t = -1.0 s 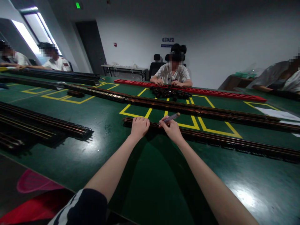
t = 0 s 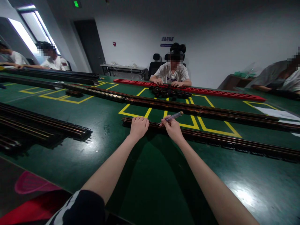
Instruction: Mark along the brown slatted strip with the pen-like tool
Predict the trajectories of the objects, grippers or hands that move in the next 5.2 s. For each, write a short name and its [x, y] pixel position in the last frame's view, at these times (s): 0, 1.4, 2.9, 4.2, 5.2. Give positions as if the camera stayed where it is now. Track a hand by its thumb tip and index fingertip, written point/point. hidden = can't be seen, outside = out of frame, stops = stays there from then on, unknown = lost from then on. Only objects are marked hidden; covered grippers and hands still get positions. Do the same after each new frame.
grey pen-like tool: [172, 117] [182, 119] stops
left hand: [148, 120]/[147, 123] [156, 122]/[155, 124] stops
right hand: [161, 119]/[162, 122] [170, 120]/[171, 124] stops

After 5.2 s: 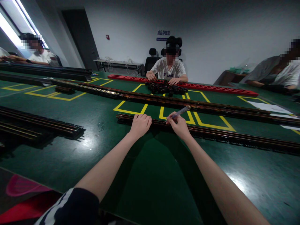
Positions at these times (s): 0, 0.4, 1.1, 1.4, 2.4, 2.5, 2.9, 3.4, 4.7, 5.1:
grey pen-like tool: [179, 114] [179, 114] [178, 114] [180, 114] [187, 116] [189, 116] [190, 117] stops
left hand: [151, 118]/[151, 120] [151, 118]/[151, 120] [151, 118]/[151, 120] [151, 118]/[151, 120] [162, 119]/[160, 122] stops
right hand: [166, 117]/[168, 120] [165, 117]/[168, 120] [167, 116]/[168, 119] [168, 116]/[169, 119] [175, 119]/[176, 122] [176, 119]/[177, 122] [177, 118]/[178, 122] stops

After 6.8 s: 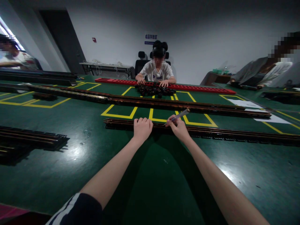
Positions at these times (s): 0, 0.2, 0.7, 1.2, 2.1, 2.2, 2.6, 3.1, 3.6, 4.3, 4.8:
grey pen-like tool: [178, 116] [178, 116] [182, 116] [181, 116] [180, 116] [180, 117] [177, 118] [181, 119] [184, 118] [186, 117] [186, 117]
right hand: [166, 120]/[167, 123] [166, 119]/[167, 123] [170, 116]/[171, 122] [169, 117]/[170, 122] [169, 118]/[170, 122] [169, 118]/[170, 123] [165, 120]/[166, 124] [168, 120]/[170, 124] [173, 118]/[172, 124] [175, 118]/[175, 123] [174, 119]/[175, 123]

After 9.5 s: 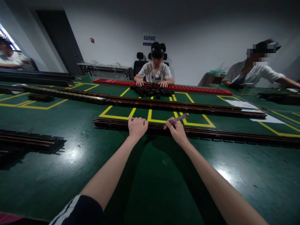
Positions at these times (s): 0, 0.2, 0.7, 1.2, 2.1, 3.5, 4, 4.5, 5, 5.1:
grey pen-like tool: [177, 120] [177, 120] [178, 120] [183, 119] [190, 121] stops
long brown slatted strip: [187, 133] [188, 133] [188, 133] [192, 134] [198, 134] stops
left hand: [146, 120]/[146, 127] [149, 121]/[149, 124] [155, 124]/[153, 125] [155, 124]/[153, 126] [163, 124]/[160, 128] stops
right hand: [166, 121]/[166, 125] [166, 121]/[166, 125] [166, 121]/[167, 126] [172, 120]/[171, 125] [178, 122]/[178, 127] stops

